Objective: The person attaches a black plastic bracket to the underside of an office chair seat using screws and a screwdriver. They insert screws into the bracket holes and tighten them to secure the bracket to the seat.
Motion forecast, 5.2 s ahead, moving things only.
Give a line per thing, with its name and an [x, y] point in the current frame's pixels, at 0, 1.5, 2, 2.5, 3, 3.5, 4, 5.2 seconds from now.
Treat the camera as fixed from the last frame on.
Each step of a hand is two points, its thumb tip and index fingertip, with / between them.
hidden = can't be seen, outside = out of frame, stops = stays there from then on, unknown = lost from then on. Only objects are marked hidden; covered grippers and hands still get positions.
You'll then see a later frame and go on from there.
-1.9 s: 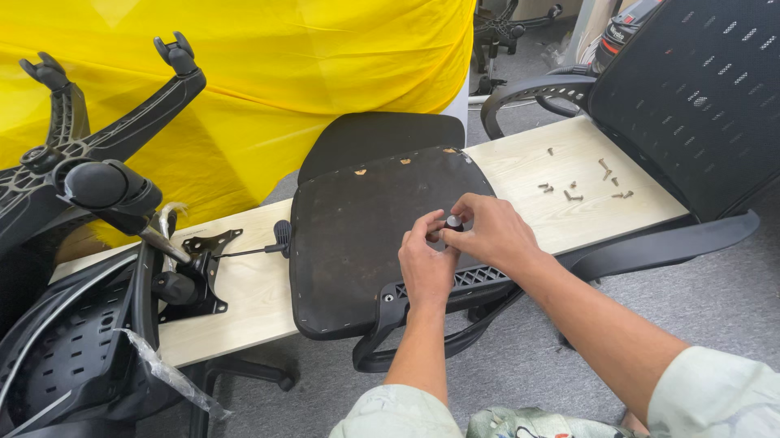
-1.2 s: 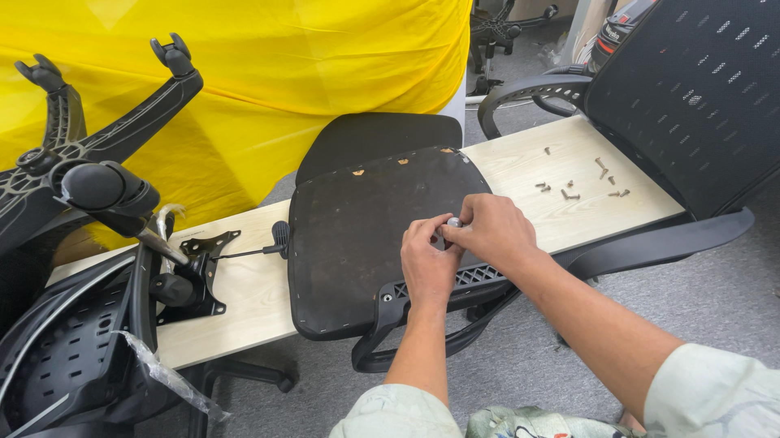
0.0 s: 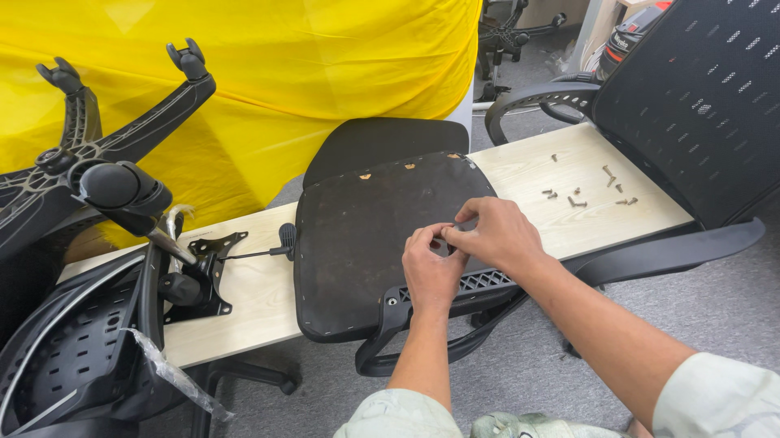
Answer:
right hand: [447, 234]/[464, 221] [449, 234]/[469, 228] [444, 236]/[474, 237] [461, 239]/[472, 231] [452, 240]/[471, 232] [455, 240]/[471, 232] [462, 241]/[464, 226] [449, 234]/[454, 213]

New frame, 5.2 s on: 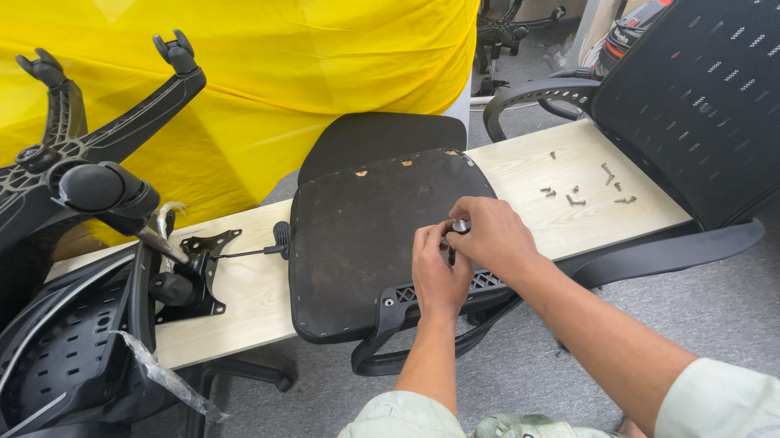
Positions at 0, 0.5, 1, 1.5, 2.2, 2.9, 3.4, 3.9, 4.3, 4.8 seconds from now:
black-handled screwdriver: [456, 235] [450, 251] [449, 244] [447, 250] [448, 247] [450, 249] [445, 249] [440, 245] [451, 246] [456, 255]
left hand: [464, 242]/[455, 225] [466, 245]/[443, 235] [460, 246]/[450, 225] [465, 243]/[445, 239] [469, 244]/[452, 224] [473, 242]/[453, 237] [467, 240]/[440, 231] [460, 244]/[436, 232] [474, 245]/[448, 235] [472, 251]/[456, 234]
right hand: [450, 235]/[455, 214] [445, 241]/[463, 230] [451, 240]/[452, 224] [444, 243]/[465, 235] [449, 239]/[469, 235] [447, 236]/[473, 240] [446, 241]/[462, 236] [440, 238]/[443, 224] [448, 233]/[460, 228] [464, 248]/[477, 237]

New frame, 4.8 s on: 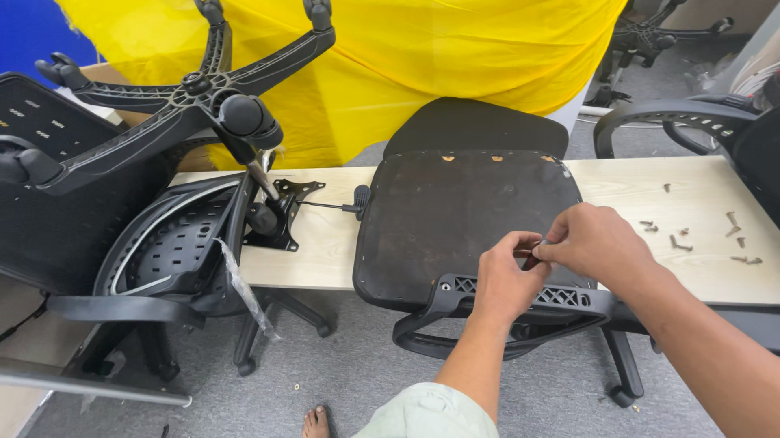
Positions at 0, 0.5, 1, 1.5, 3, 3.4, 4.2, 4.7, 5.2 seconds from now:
right hand: [542, 254]/[558, 247] [540, 253]/[552, 242] [528, 244]/[549, 240] [527, 236]/[538, 226] [527, 249]/[556, 245] [535, 246]/[543, 235] [537, 247]/[544, 234] [536, 247]/[551, 242] [529, 252]/[549, 249]

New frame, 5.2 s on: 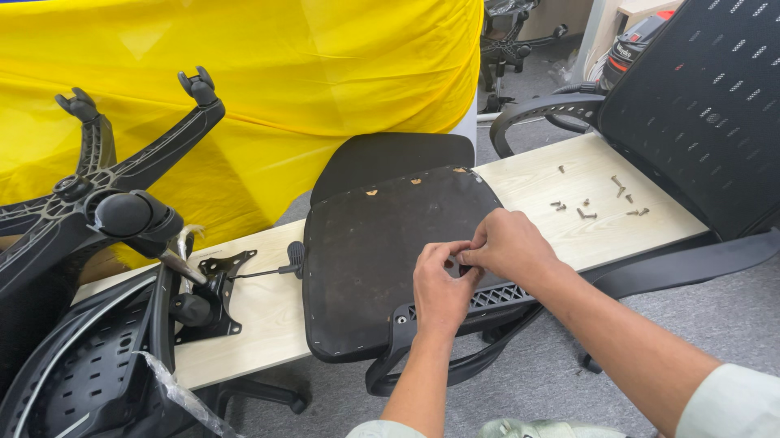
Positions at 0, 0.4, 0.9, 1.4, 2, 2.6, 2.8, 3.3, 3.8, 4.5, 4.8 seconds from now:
left hand: [484, 269]/[470, 246] [480, 269]/[461, 236] [485, 274]/[464, 244] [482, 275]/[462, 241] [480, 271]/[462, 239] [478, 271]/[463, 241] [478, 269]/[463, 240] [475, 268]/[460, 238] [478, 271]/[465, 244] [481, 268]/[459, 238] [471, 261]/[453, 236]
right hand: [464, 260]/[481, 253] [474, 265]/[478, 252] [466, 262]/[490, 262] [470, 262]/[482, 253] [472, 262]/[476, 250] [466, 260]/[481, 249] [469, 259]/[481, 254] [466, 258]/[483, 250] [465, 257]/[483, 250] [459, 253]/[483, 252] [469, 257]/[469, 236]

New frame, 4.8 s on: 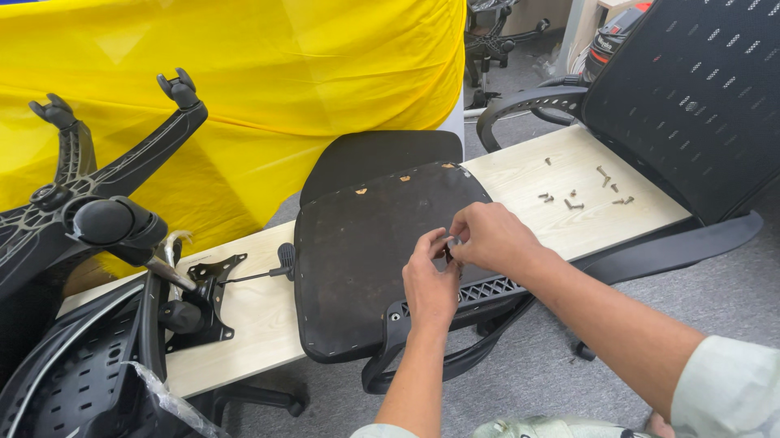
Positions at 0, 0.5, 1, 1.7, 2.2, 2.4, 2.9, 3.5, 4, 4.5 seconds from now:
left hand: [460, 257]/[442, 232] [470, 263]/[457, 234] [462, 255]/[447, 228] [469, 259]/[451, 235] [469, 260]/[458, 235] [471, 260]/[458, 235] [466, 260]/[457, 230] [466, 262]/[445, 224] [467, 261]/[453, 235] [470, 264]/[459, 238]
right hand: [457, 254]/[458, 232] [454, 252]/[474, 252] [464, 249]/[460, 224] [454, 249]/[476, 244] [450, 251]/[475, 248] [450, 253]/[473, 247] [461, 250]/[472, 242] [462, 250]/[466, 243] [453, 250]/[474, 245] [451, 252]/[472, 251]

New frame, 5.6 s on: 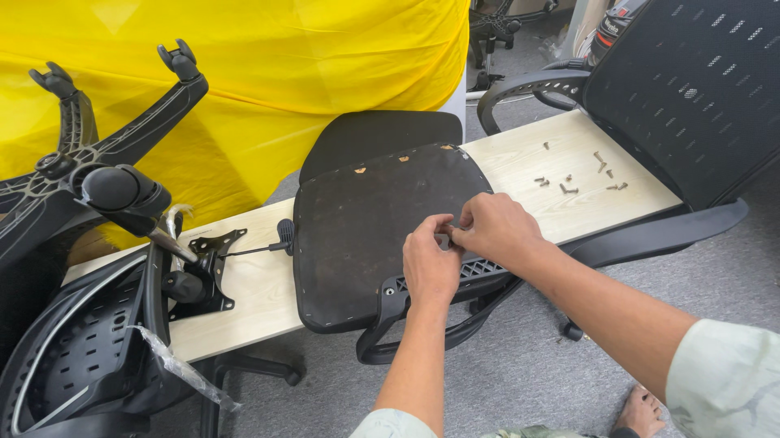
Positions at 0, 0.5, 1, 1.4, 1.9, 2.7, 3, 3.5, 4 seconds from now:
black-handled screwdriver: [455, 238] [459, 235] [462, 229] [454, 233] [455, 228] [447, 228] stops
right hand: [453, 234]/[469, 228] [469, 236]/[471, 227] [469, 227]/[470, 220] [446, 225]/[475, 221] [453, 220]/[478, 223] [447, 223]/[464, 216] [446, 222]/[470, 217] [452, 224]/[468, 213] [450, 234]/[454, 212]

